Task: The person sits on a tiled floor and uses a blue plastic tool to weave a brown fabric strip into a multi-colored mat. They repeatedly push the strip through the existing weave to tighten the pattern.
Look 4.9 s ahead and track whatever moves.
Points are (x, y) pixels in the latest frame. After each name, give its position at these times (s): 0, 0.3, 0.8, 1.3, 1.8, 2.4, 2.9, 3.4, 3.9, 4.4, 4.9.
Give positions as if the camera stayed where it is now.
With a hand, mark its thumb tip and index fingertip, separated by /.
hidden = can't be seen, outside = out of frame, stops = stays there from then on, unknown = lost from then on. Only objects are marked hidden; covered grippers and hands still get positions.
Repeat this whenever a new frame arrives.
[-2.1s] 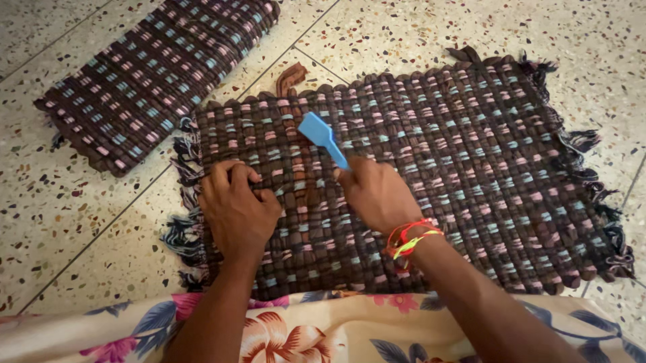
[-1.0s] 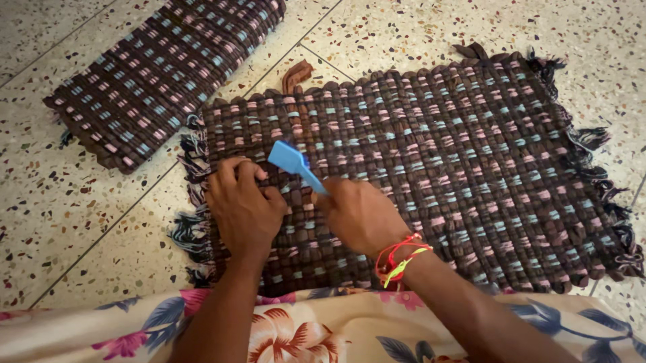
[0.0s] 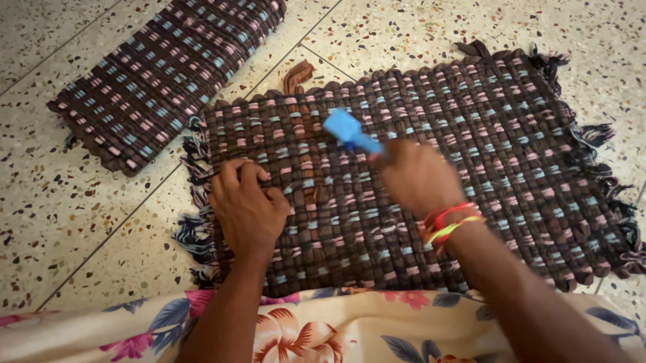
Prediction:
blue plastic brush: (355, 136) (309, 169) (300, 176) (314, 142) (362, 121) (320, 143) (301, 155) (289, 162) (286, 165) (271, 176) (266, 181)
left hand: (267, 191)/(258, 178) (268, 191)/(259, 178) (267, 190)/(258, 180) (285, 182)/(278, 154) (291, 195)/(275, 161) (256, 192)/(246, 165) (247, 196)/(222, 171) (248, 192)/(237, 174) stops
right hand: (376, 155)/(386, 163) (342, 190)/(349, 194) (328, 202)/(338, 201) (329, 172)/(341, 176) (378, 138)/(387, 137) (342, 159)/(356, 165) (330, 183)/(329, 182) (312, 186)/(328, 196) (312, 199)/(308, 196) (290, 203)/(302, 207) (287, 211)/(295, 208)

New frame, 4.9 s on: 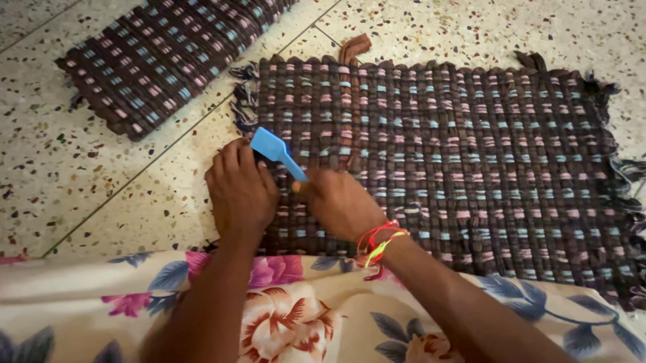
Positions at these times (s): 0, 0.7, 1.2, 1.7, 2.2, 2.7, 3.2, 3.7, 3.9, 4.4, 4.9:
blue plastic brush: (282, 155) (346, 110) (323, 120) (371, 92) (310, 108) (307, 88) (294, 90) (352, 80) (368, 79) (289, 92) (288, 90)
right hand: (300, 187)/(306, 186) (359, 134)/(367, 148) (338, 150)/(347, 160) (373, 131)/(374, 132) (344, 139)/(345, 139) (334, 141)/(327, 125) (326, 127)/(322, 134) (379, 115)/(373, 125) (392, 115)/(386, 123) (315, 133)/(310, 140) (318, 131)/(312, 141)

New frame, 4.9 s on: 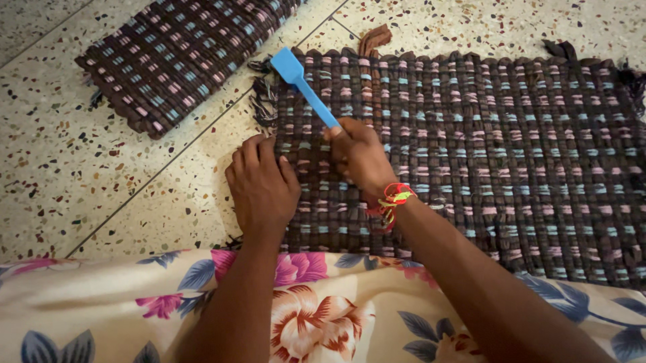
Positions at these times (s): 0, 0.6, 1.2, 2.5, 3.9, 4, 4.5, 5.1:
blue plastic brush: (303, 87) (358, 82) (303, 89) (342, 75) (330, 81) (362, 62) (319, 92) (309, 115)
right hand: (334, 129)/(327, 139) (359, 130)/(353, 141) (330, 137)/(328, 149) (391, 97)/(383, 109) (377, 103)/(372, 120) (394, 96)/(388, 112) (371, 109)/(368, 123) (369, 122)/(371, 139)

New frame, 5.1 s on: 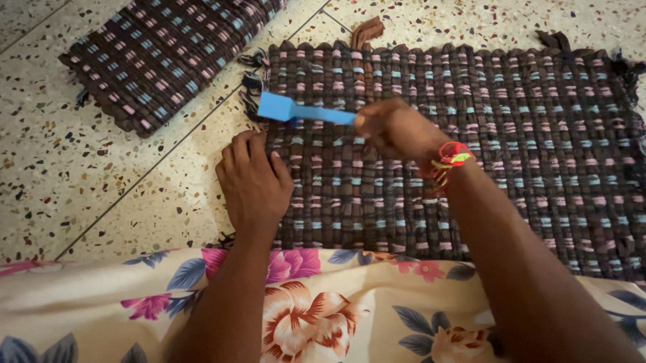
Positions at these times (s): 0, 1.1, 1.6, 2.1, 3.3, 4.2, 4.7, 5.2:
blue plastic brush: (303, 112) (311, 105) (385, 51) (305, 108) (371, 65) (301, 101) (369, 71) (327, 87)
left hand: (274, 155)/(261, 136) (273, 154)/(261, 135) (273, 151)/(260, 134) (271, 152)/(258, 133) (271, 153)/(258, 135) (280, 158)/(254, 117) (299, 160)/(285, 128) (302, 160)/(286, 127)
right hand: (364, 117)/(366, 135) (369, 116)/(371, 134) (429, 72)/(430, 90) (364, 110)/(371, 130) (415, 85)/(405, 98) (327, 136)/(332, 130) (388, 90)/(393, 100) (350, 105)/(359, 114)

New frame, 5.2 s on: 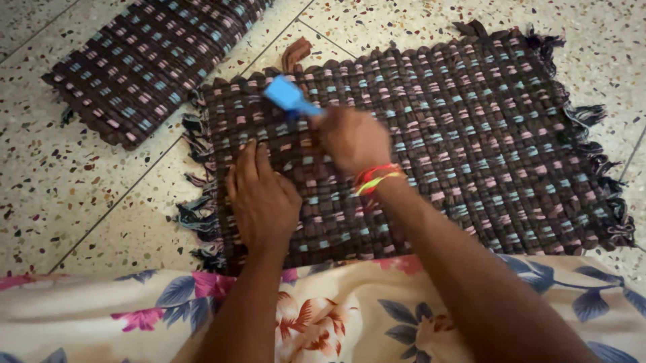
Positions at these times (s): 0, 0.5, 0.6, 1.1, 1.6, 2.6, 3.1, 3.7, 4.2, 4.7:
blue plastic brush: (296, 103) (270, 123) (290, 108) (291, 113) (353, 83) (348, 79) (301, 84) (352, 72) (405, 51) (309, 84)
right hand: (319, 119)/(329, 125) (297, 141)/(308, 142) (315, 125)/(326, 133) (310, 133)/(322, 142) (365, 102)/(375, 114) (359, 92)/(372, 103) (313, 116)/(302, 122) (370, 92)/(365, 103) (408, 82)/(403, 93) (328, 111)/(330, 116)

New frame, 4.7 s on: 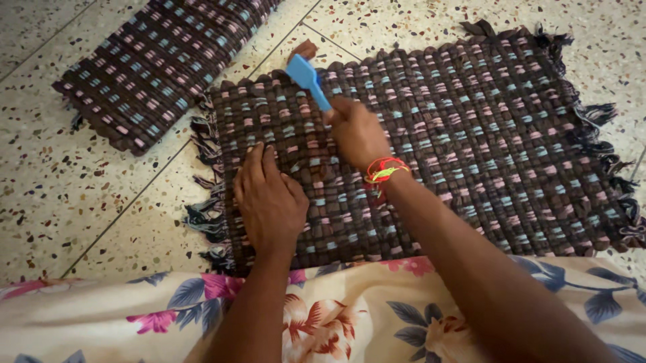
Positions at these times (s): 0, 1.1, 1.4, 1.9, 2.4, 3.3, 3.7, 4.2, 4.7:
blue plastic brush: (311, 84) (350, 72) (263, 110) (321, 99) (423, 72) (274, 107) (371, 83) (368, 94) (303, 109)
right hand: (330, 110)/(332, 115) (360, 102)/(362, 106) (288, 135)/(291, 146) (339, 126)/(333, 135) (421, 106)/(417, 114) (299, 137)/(295, 144) (383, 107)/(380, 111) (369, 125)/(369, 125) (309, 141)/(310, 145)

